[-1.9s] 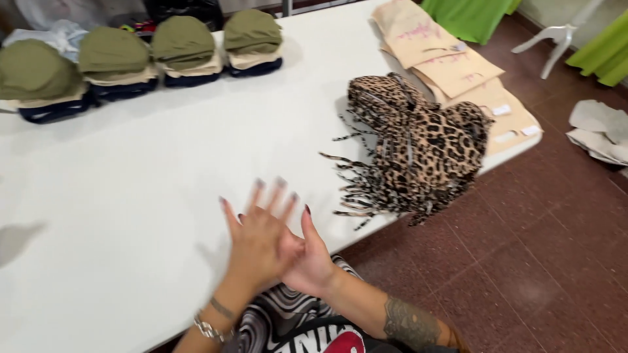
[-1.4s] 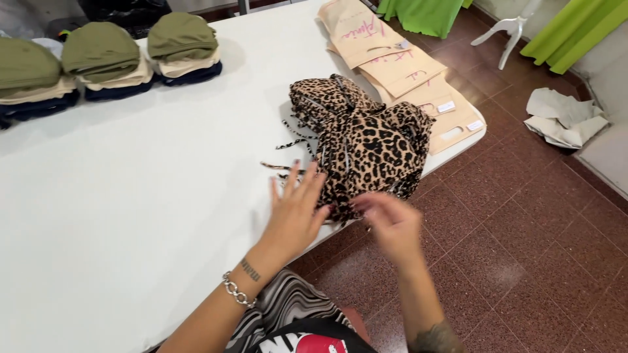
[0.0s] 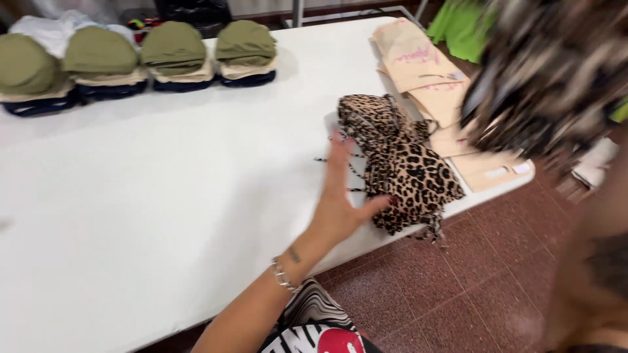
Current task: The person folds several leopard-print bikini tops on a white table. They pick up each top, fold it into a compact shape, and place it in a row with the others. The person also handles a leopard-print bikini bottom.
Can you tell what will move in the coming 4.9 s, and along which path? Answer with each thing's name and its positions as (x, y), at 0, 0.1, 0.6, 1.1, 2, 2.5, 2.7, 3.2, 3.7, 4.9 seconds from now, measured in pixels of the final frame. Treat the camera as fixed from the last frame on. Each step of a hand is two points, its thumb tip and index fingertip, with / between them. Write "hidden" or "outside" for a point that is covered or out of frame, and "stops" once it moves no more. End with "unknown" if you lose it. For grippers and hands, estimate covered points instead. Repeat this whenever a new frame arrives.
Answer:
stack of leopard-print bikini bottoms: (434, 93) (437, 83) (190, 236) (177, 251) (185, 245) (185, 244) (186, 246) (321, 194) (316, 202) (312, 211)
left hand: (391, 202)/(346, 136) (334, 186)/(263, 121) (131, 190)/(104, 178) (155, 270)/(132, 242) (137, 274)/(119, 254) (157, 224)/(125, 219) (174, 224)/(151, 224) (295, 186)/(273, 158) (292, 212)/(284, 197) (303, 130)/(310, 126)

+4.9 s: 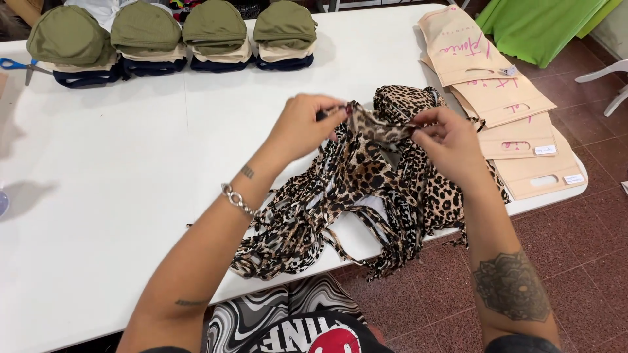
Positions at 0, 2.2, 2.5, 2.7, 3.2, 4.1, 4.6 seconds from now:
leopard-print string bikini bottom: (375, 137) (225, 76) (96, 159) (101, 176) (103, 181) (151, 235) (135, 241)
left hand: (341, 117)/(348, 113) outside outside outside outside/(4, 159) (111, 309)/(102, 281) (81, 316)/(78, 290)

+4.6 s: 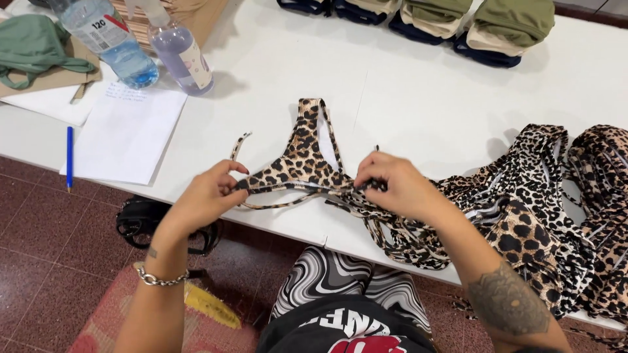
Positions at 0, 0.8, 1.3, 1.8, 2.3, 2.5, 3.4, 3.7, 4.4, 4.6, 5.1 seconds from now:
leopard-print string bikini bottom: (306, 162) (309, 157) (307, 156) (303, 169) (298, 168) (298, 168) (377, 147) (414, 146) (423, 138) (448, 157) (486, 87)
left hand: (245, 199)/(246, 178) (301, 172)/(309, 163) (302, 172)/(300, 163) (292, 171)/(289, 165) (256, 176)/(267, 174) (283, 202)/(271, 190) (356, 118)/(362, 125) (424, 134)/(415, 130) (428, 108)/(421, 108) (463, 129)/(452, 131) (496, 55)/(480, 69)
right hand: (368, 192)/(355, 186) (310, 168)/(299, 154) (306, 104)/(326, 84) (311, 185)/(302, 181) (329, 195)/(299, 178) (320, 186)/(298, 175) (399, 121)/(393, 124) (436, 118)/(438, 124) (468, 165)/(463, 163) (487, 137)/(459, 136) (501, 82)/(491, 89)

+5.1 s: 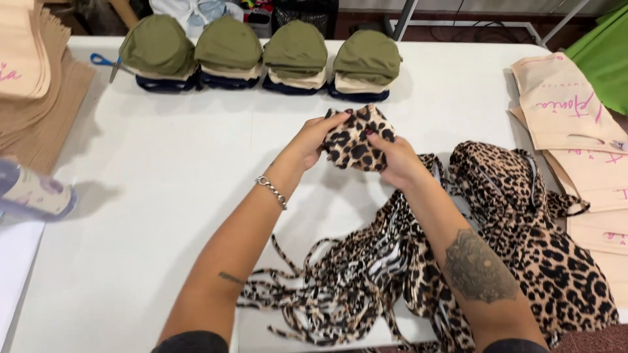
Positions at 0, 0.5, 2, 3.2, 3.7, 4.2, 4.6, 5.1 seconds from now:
leopard-print string bikini bottom: (357, 139) (366, 133) stops
leopard-print string bikini bottom: hidden hidden (456, 261) (496, 191) (335, 182) (225, 177) (221, 169) (239, 193)
left hand: (352, 114)/(349, 122) (355, 117)/(344, 119) (410, 286)/(412, 228) (436, 99)/(463, 126) unknown
right hand: (366, 135)/(364, 138) (374, 130)/(396, 117) (492, 221)/(502, 211) unknown

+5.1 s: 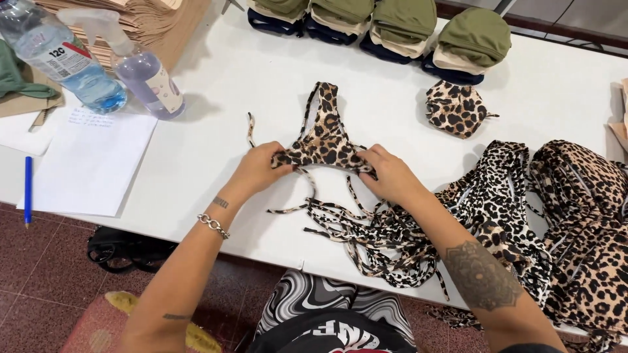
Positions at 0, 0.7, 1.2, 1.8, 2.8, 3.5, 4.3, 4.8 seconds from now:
leopard-print string bikini bottom: (324, 140) (313, 150) (305, 155) (297, 172) (303, 170) (302, 166) (303, 159) (304, 156)
left hand: (293, 170)/(286, 157) (269, 165)/(261, 168) (258, 157)/(261, 172) (239, 221)/(236, 186) (169, 212)/(118, 195) (244, 207)/(254, 192) (303, 176)/(302, 163) (304, 168)/(304, 159)
right hand: (360, 177)/(357, 155) (384, 169)/(374, 165) (365, 162)/(362, 161) (354, 191)/(349, 186) (362, 196)/(354, 190) (326, 175)/(319, 171) (309, 165)/(298, 152) (295, 121)/(295, 110)

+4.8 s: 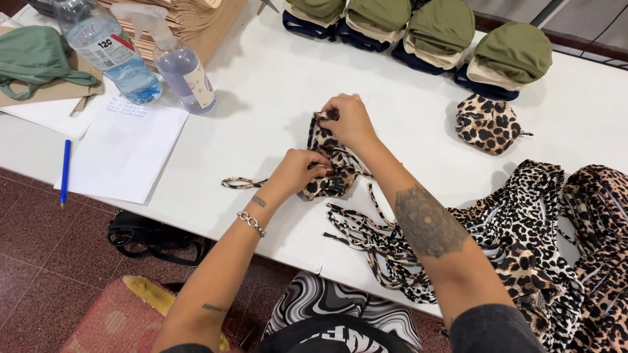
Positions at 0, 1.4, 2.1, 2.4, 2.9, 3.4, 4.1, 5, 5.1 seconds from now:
leopard-print string bikini bottom: (332, 162) (411, 112) (422, 97) (441, 94) (443, 96) (450, 110) stops
leopard-print string bikini bottom: hidden hidden (512, 284) (512, 284) (512, 284) (506, 282) (531, 263) outside (590, 193)
left hand: (329, 174)/(329, 165) (412, 92)/(396, 95) (419, 86)/(400, 84) (443, 94)/(441, 78) (444, 132)/(455, 101) (459, 293)/(475, 285) (460, 252)/(471, 245) (548, 163)/(531, 175) (523, 168)/(512, 177)
right hand: (324, 126)/(325, 115) (449, 107)/(451, 99) (589, 193)/outside (610, 228)/outside (607, 298)/outside (513, 310)/(540, 276) (590, 261)/(611, 247) outside (627, 219)/outside

